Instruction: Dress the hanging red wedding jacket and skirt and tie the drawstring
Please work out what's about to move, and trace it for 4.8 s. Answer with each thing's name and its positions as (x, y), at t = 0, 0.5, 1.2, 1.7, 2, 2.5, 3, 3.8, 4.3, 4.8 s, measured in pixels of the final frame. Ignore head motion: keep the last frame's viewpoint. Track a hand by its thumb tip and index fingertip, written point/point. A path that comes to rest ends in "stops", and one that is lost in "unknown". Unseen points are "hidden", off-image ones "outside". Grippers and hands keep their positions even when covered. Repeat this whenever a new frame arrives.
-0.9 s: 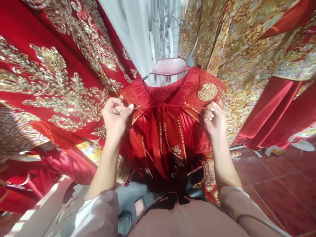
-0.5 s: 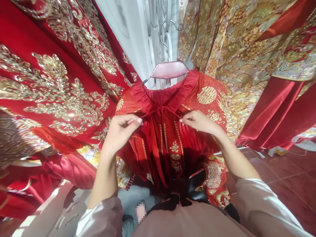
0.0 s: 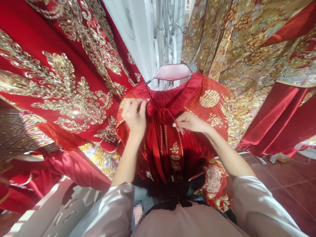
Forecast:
red pleated skirt with drawstring: (170, 130) (171, 130) (170, 129) (170, 130) (170, 130) (171, 129) (173, 131) (173, 124) (168, 119) (168, 119)
red and gold embroidered jacket: (215, 183) (215, 183) (215, 183) (215, 183) (215, 183) (215, 183) (215, 183) (215, 183) (214, 178) (213, 173)
left hand: (146, 101)/(148, 104) (166, 113)/(164, 116) (152, 112)/(152, 113) (154, 105)/(153, 110) (153, 106)/(152, 110) (146, 93)/(146, 90) (141, 78)/(141, 82) (147, 86)/(140, 92) (199, 163)/(195, 169) (206, 159)/(202, 167)
right hand: (170, 126)/(178, 132) (166, 115)/(161, 111) (178, 107)/(176, 110) (176, 104)/(179, 106) (179, 106)/(180, 110) (222, 93)/(226, 81) (217, 93)/(209, 100) (212, 79)/(216, 89) (223, 159)/(226, 161) (204, 180)/(219, 170)

